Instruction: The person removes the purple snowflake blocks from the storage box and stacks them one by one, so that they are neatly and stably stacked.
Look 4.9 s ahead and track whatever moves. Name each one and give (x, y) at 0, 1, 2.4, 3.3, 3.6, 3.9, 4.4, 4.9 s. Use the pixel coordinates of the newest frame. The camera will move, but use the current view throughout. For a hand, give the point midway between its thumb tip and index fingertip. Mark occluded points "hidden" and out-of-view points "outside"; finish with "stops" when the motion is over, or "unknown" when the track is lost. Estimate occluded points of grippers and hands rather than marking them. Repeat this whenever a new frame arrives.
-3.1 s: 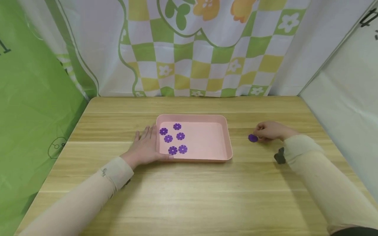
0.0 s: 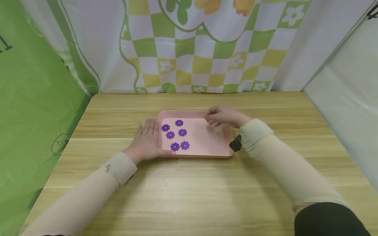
purple snowflake block: (185, 146) (185, 146) (190, 133) (225, 122) (234, 121) (244, 121) (255, 127) (259, 131)
right hand: (208, 118) (187, 144) (195, 131) (228, 119) (238, 119) (247, 119) (259, 124) (264, 128)

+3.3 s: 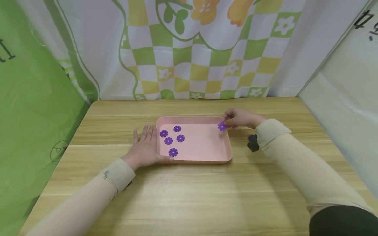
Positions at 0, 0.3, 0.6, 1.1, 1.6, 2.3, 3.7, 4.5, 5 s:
purple snowflake block: (222, 127) (231, 126) (240, 126) (251, 132) (256, 136) (255, 137) stops
right hand: (225, 124) (235, 124) (244, 124) (255, 129) (260, 133) (259, 134) (253, 129) (210, 120) (187, 128)

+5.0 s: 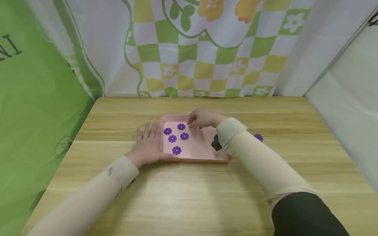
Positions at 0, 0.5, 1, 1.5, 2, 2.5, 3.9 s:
purple snowflake block: (184, 136) (184, 136) (184, 137) (187, 138) (197, 131) (227, 122) (257, 132)
right hand: (191, 127) (186, 136) (187, 137) (189, 136) (201, 128) (230, 120) (261, 130)

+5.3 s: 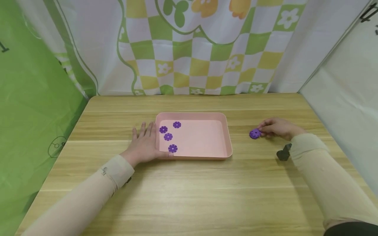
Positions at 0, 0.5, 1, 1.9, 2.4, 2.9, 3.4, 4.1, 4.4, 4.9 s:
purple snowflake block: (172, 148) (172, 148) (172, 148) (172, 148) (172, 148) (172, 148) (172, 148) (174, 148) (177, 137) (212, 114)
right hand: (259, 130) (259, 132) (259, 131) (229, 113) (201, 119) (176, 141) (176, 148) (178, 144) (182, 134) (216, 112)

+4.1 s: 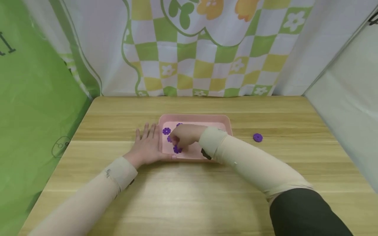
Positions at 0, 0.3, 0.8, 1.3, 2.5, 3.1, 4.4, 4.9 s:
purple snowflake block: (177, 149) (180, 139) (216, 116) (235, 116) (254, 128) (260, 133) (258, 136) (259, 135)
right hand: (181, 146) (185, 136) (220, 114) (240, 113) (259, 126) (264, 131) stops

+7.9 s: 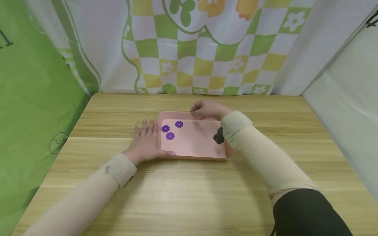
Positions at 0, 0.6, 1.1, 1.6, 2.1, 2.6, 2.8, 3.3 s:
purple snowflake block: (179, 124) (179, 124) (178, 127) (181, 128) (186, 124) (204, 117) (212, 116) (233, 115)
right hand: (194, 114) (182, 125) (182, 128) (186, 124) (191, 121) (208, 115) (217, 113) (237, 113)

